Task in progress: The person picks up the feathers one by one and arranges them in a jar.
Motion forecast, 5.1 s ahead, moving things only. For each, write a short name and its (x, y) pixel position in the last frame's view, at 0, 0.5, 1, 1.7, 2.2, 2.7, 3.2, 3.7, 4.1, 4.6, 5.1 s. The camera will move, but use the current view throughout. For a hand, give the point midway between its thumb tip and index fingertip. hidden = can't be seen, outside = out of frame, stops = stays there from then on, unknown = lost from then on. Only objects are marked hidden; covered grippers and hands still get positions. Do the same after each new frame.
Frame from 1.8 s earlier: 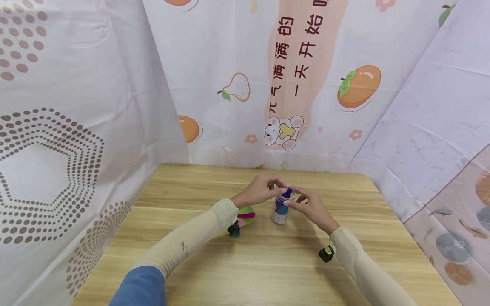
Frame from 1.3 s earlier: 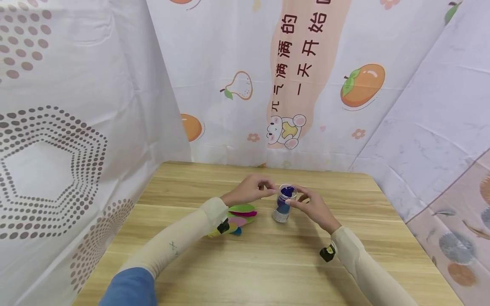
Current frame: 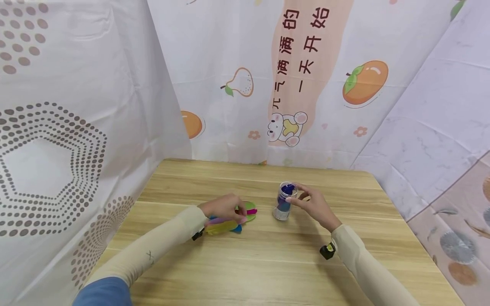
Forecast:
light pink feather: (225, 219) (223, 219) (221, 216) (226, 203) (237, 197) (243, 190) (249, 184) (255, 177) (263, 170) (272, 167) (280, 166)
left hand: (244, 224) (241, 220) (239, 211) (239, 191) (241, 183) (242, 176) (246, 169) (252, 160) (259, 153) (267, 149) (276, 149)

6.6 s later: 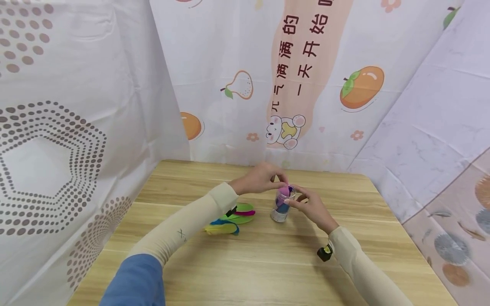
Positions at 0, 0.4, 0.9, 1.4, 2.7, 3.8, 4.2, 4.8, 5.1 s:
yellow feather: (220, 229) (220, 229) (220, 229) (220, 229) (220, 229) (220, 230) (218, 226) (222, 219) (224, 213)
left hand: (286, 188) (287, 194) (287, 197) (284, 191) (234, 220) (228, 234) (230, 223) (230, 211) (230, 205)

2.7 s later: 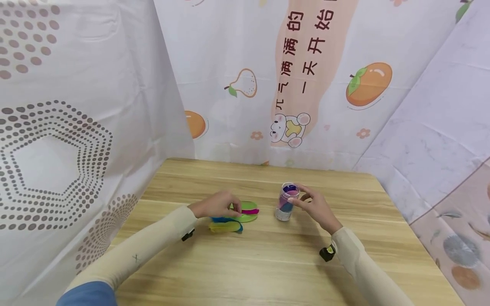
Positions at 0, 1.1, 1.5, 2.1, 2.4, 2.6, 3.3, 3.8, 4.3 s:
yellow feather: (224, 227) (224, 228) (222, 224) (226, 217) (228, 211) (229, 208) (236, 193) (242, 187) (253, 182)
left hand: (238, 219) (232, 232) (234, 221) (233, 210) (233, 203) (234, 200) (238, 186) (245, 180) (254, 176)

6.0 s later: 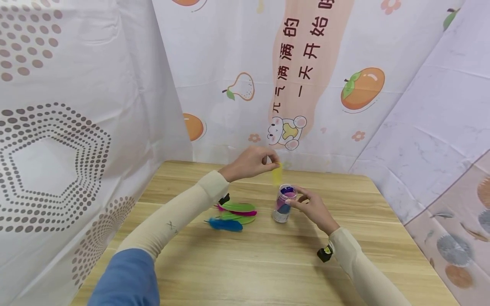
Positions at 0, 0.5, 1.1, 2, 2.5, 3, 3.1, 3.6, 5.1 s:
yellow feather: (279, 173) (286, 173) (289, 180) (289, 187) hidden hidden hidden hidden hidden
left hand: (278, 166) (286, 166) (290, 173) (289, 191) (291, 196) (288, 191) (285, 190) (266, 192) (244, 211)

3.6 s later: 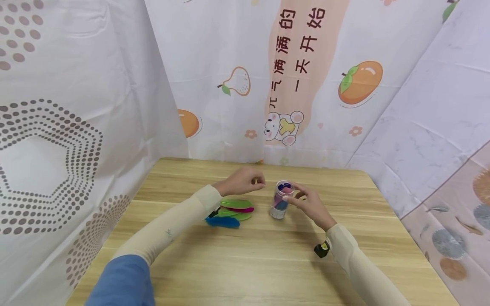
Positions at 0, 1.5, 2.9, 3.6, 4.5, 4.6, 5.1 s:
light green feather: (236, 203) (241, 205) (228, 201) (226, 195) (231, 190) (231, 189) (233, 186)
left hand: (263, 188) (242, 208) (239, 200) (237, 190) (235, 181) (235, 180) (236, 176)

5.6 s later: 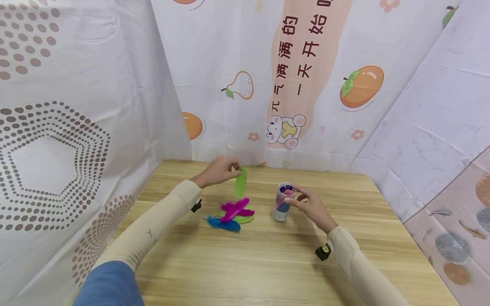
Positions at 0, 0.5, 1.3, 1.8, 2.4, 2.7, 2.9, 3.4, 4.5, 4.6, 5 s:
light green feather: (241, 182) (244, 177) (250, 169) (257, 167) (266, 162) (271, 163) (275, 164) (281, 162) (286, 186) (286, 187) (286, 191)
left hand: (240, 174) (242, 167) (248, 157) (254, 153) (262, 151) (267, 151) (272, 152) (279, 151) (286, 183) (286, 185) (288, 193)

